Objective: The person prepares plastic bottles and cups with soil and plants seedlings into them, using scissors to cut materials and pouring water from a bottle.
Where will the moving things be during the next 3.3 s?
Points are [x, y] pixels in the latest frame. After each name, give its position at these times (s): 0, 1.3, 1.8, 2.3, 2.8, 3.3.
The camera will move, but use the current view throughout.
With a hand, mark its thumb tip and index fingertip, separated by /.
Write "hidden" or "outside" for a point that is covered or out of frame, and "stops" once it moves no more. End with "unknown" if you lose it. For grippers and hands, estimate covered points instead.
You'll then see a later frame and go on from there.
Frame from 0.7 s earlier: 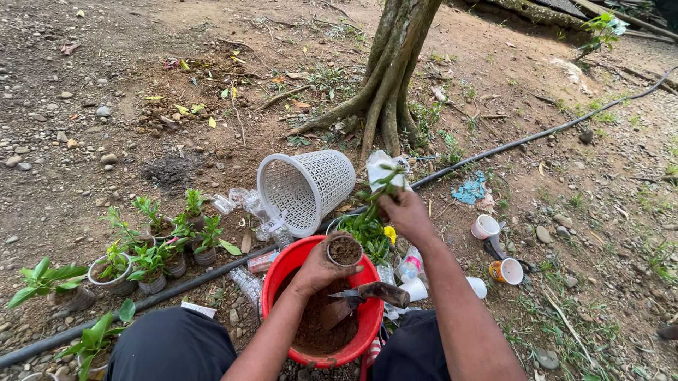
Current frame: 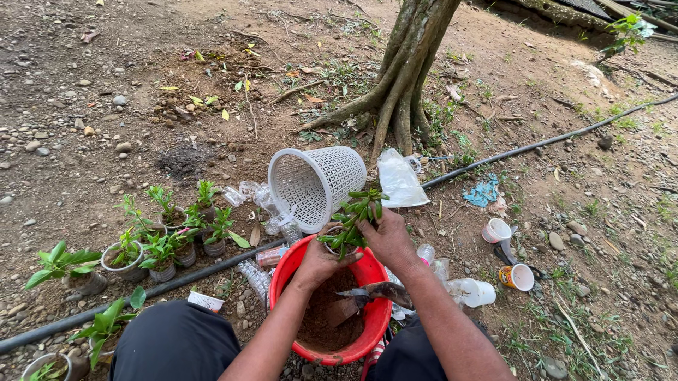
small clear plastic cup of soil: [336, 242] [299, 255] [294, 256] [304, 258] [306, 262] [302, 255]
green leafy seedling: [359, 215] [301, 239] [296, 238] [307, 243] [310, 249] [307, 241]
left hand: [359, 255]/[348, 225] [319, 264]/[309, 235] [315, 266]/[308, 236] [319, 266]/[307, 234] [323, 272]/[312, 239] [319, 262]/[302, 239]
right hand: [354, 219]/[354, 208] [303, 243]/[298, 233] [296, 247]/[294, 234] [312, 245]/[312, 242] [312, 256]/[312, 248] [294, 254]/[298, 238]

